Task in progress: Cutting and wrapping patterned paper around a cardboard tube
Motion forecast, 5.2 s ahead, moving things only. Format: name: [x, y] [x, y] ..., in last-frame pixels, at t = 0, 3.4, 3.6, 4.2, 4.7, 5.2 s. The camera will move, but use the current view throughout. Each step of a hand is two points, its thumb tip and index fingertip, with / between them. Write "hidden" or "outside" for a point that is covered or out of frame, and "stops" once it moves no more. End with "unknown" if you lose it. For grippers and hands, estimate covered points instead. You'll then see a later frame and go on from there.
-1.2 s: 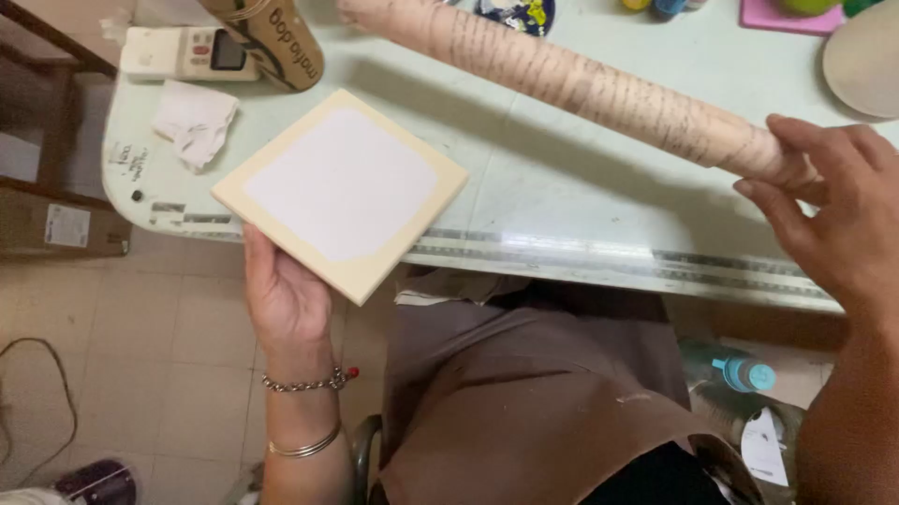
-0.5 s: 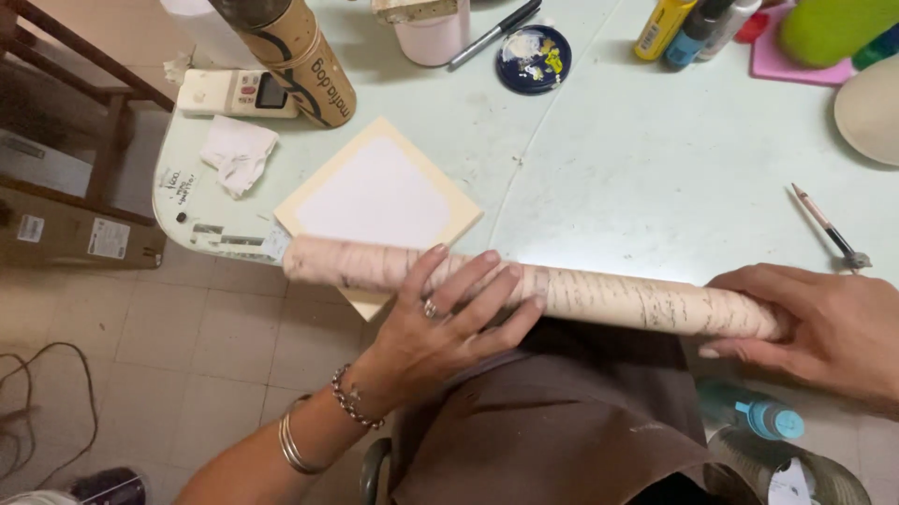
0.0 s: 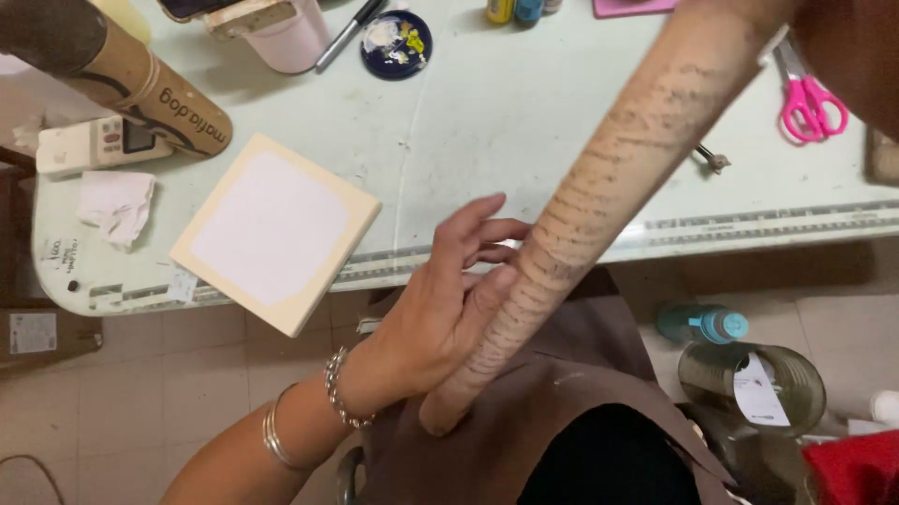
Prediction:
long roll of script-patterned paper: [590, 203] [499, 196] [485, 136] [465, 114] stops
pink-handled scissors: [804, 91] [750, 242] [700, 264] [667, 178] [643, 160] [641, 159]
left hand: [510, 277]/[497, 198] [455, 265]/[441, 246] [459, 281]/[451, 180] [455, 295]/[405, 158] [448, 303]/[397, 189] [447, 305]/[394, 194]
right hand: [818, 72]/[744, 20] [728, 238]/[709, 223] [693, 271]/[671, 252] [729, 197]/[663, 172] [702, 167]/[641, 159] [693, 150]/[640, 159]

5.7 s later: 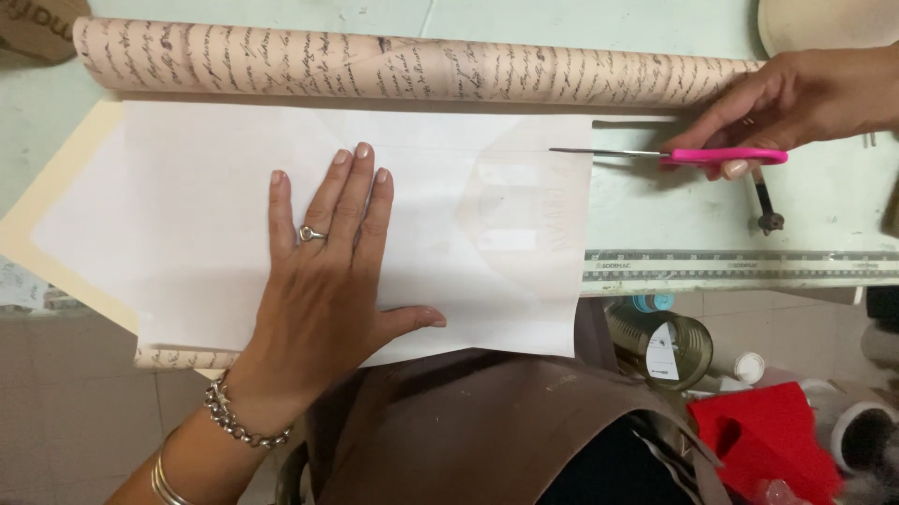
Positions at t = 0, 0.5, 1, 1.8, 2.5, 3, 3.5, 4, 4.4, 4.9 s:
pink-handled scissors: [671, 156] [657, 152] [653, 148] [609, 144] [595, 144] [566, 140] [550, 133] [525, 125] [512, 123] [506, 121]
left hand: [440, 323]/[386, 177] [443, 324]/[385, 177] [446, 323]/[384, 176] [428, 295]/[340, 163] [433, 295]/[343, 166] [431, 298]/[342, 167] [430, 303]/[331, 175] [416, 312]/[299, 190] [417, 314]/[300, 190] [418, 400]/[362, 301]
right hand: [740, 168]/[678, 156] [731, 162]/[658, 153] [729, 150]/[658, 146] [683, 148]/[613, 141] [671, 152]/[601, 148] [642, 147]/[574, 143] [622, 135]/[554, 134] [601, 126]/[532, 120] [586, 127]/[522, 129] [577, 120]/[517, 123]

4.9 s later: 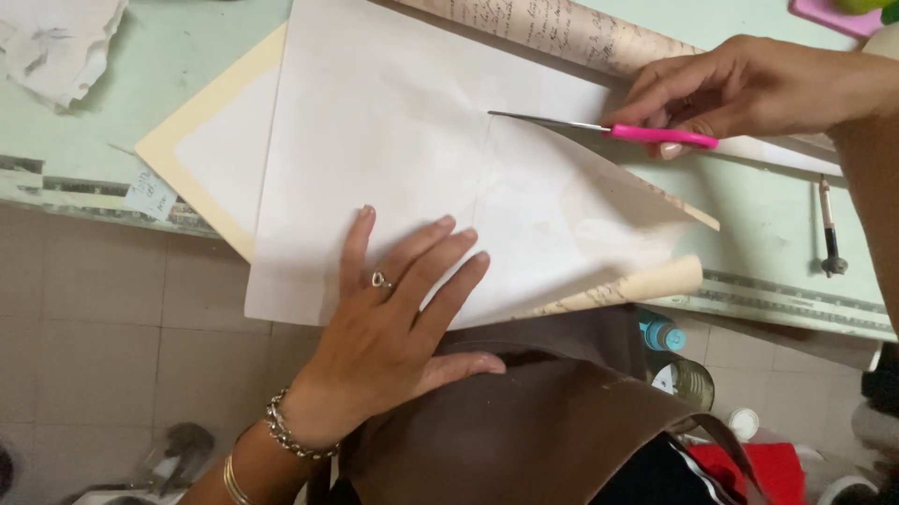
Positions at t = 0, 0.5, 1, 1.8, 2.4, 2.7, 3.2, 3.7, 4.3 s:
pink-handled scissors: [610, 130] [663, 137] [668, 439] [548, 353] [547, 340] [548, 329] [548, 305] [557, 286] [559, 270]
left hand: [514, 367]/[481, 264] [505, 322]/[513, 329] [539, 297]/[537, 324] [560, 307]/[539, 321] [557, 310]/[539, 325] [558, 315]/[540, 327] [565, 327]/[546, 333] [564, 331]/[542, 343] [563, 357]/[545, 366]
right hand: [680, 141]/[621, 135] [726, 164]/[658, 109] [648, 473]/[648, 402] [535, 414]/[522, 357] [533, 393]/[528, 353] [535, 384]/[528, 345] [533, 356]/[528, 329] [539, 337]/[531, 312] [545, 316]/[530, 292]

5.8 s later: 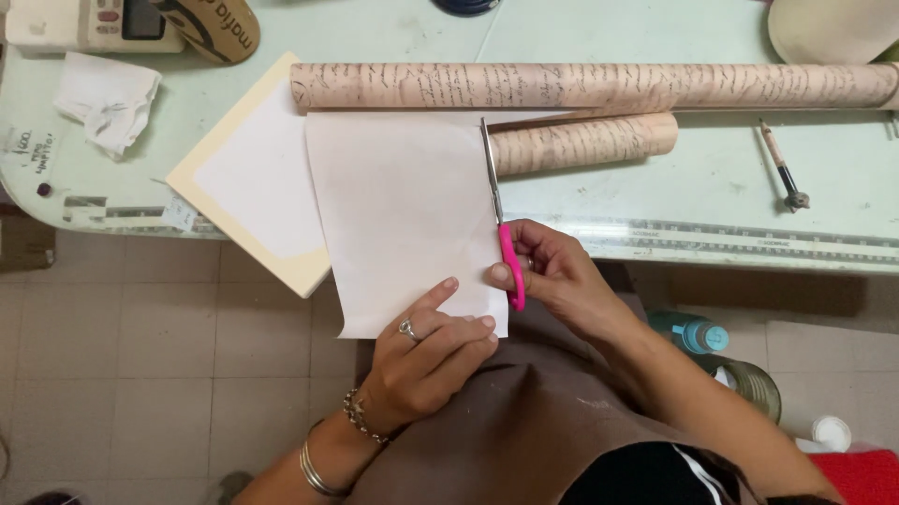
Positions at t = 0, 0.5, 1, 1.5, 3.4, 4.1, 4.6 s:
long roll of script-patterned paper: [597, 87] [597, 87] [673, 85] [699, 4] hidden hidden hidden
pink-handled scissors: [501, 224] [694, 234] [739, 185] [765, 191] [747, 124] stops
small curled sheet of script-patterned paper: [583, 143] [583, 143] [583, 143] [583, 143] [583, 143] [583, 143] [560, 141]
left hand: [492, 335]/[488, 337] [461, 229]/[471, 231] [393, 77]/[423, 45] [385, 52]/outside unknown
right hand: [488, 269]/[505, 268] [702, 266]/[694, 242] [768, 205]/[759, 186] [795, 215]/[782, 214] [704, 166]/[704, 167] [697, 173]/[704, 165] [606, 165]/[599, 95]

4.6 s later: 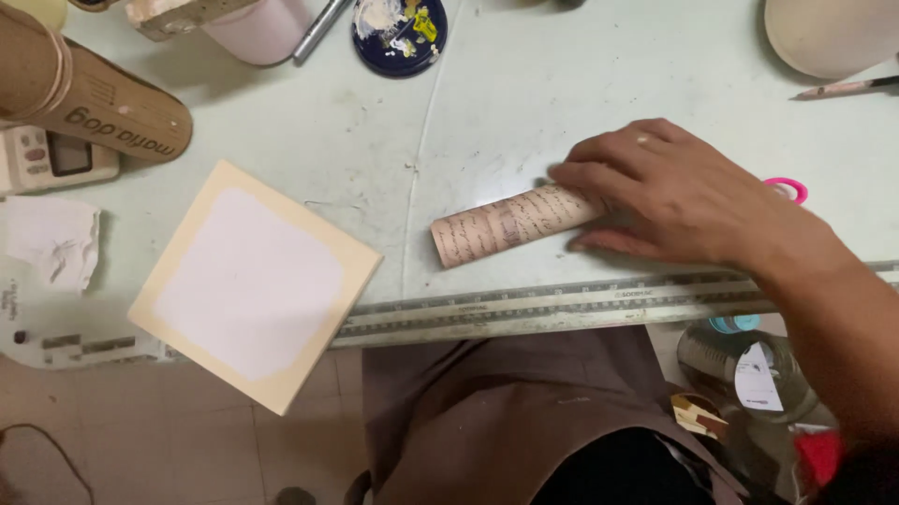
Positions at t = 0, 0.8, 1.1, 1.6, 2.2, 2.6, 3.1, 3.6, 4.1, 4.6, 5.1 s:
small curled sheet of script-patterned paper: [527, 217] [553, 39] [609, 41] [598, 30] [589, 21] [588, 2] outside outside [607, 32] [609, 18] [530, 155]
right hand: [579, 245]/[560, 173] [593, 77]/[566, 80] [622, 82]/[622, 5] outside [696, 4]/outside [700, 7]/outside outside outside outside [740, 62]/[729, 54] [589, 151]/[558, 168]

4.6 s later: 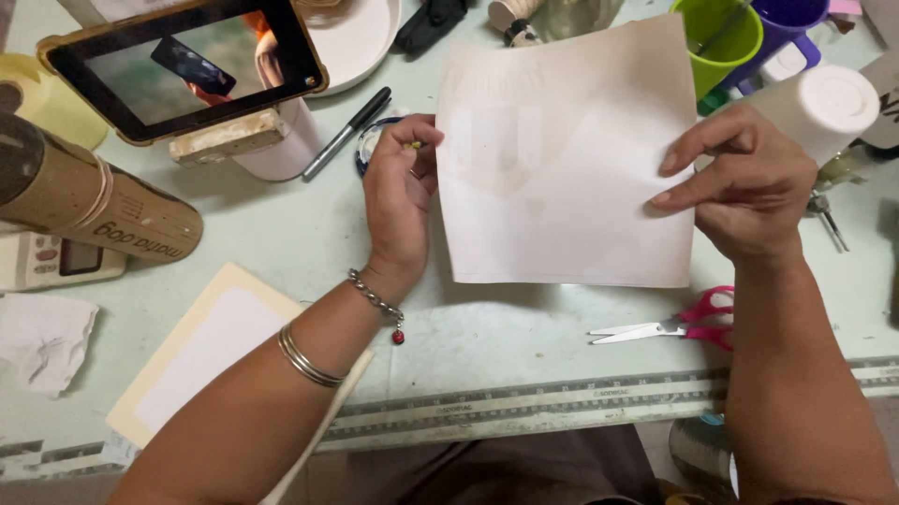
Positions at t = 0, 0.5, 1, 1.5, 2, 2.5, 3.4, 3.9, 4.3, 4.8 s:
small curled sheet of script-patterned paper: [566, 161] [508, 269] [492, 268] [483, 333] [495, 339] [502, 335] [510, 325] [509, 324] [512, 315] [570, 241]
left hand: [420, 157]/[437, 142] [517, 173]/[500, 118] [466, 203]/[493, 150] [512, 233]/[506, 234] [518, 238]/[520, 239] [515, 238]/[528, 246] [520, 224]/[522, 229] [517, 218]/[520, 224] [518, 211]/[521, 215] [629, 323]/[611, 327]
right hand: [670, 200]/[662, 192] [557, 264]/[532, 277] [540, 275]/[534, 266] [534, 263]/[537, 249] [534, 241]/[539, 236] [542, 235]/[546, 236] [549, 229]/[550, 233] [545, 238]/[547, 243] [548, 250]/[558, 224] [604, 212]/[576, 192]

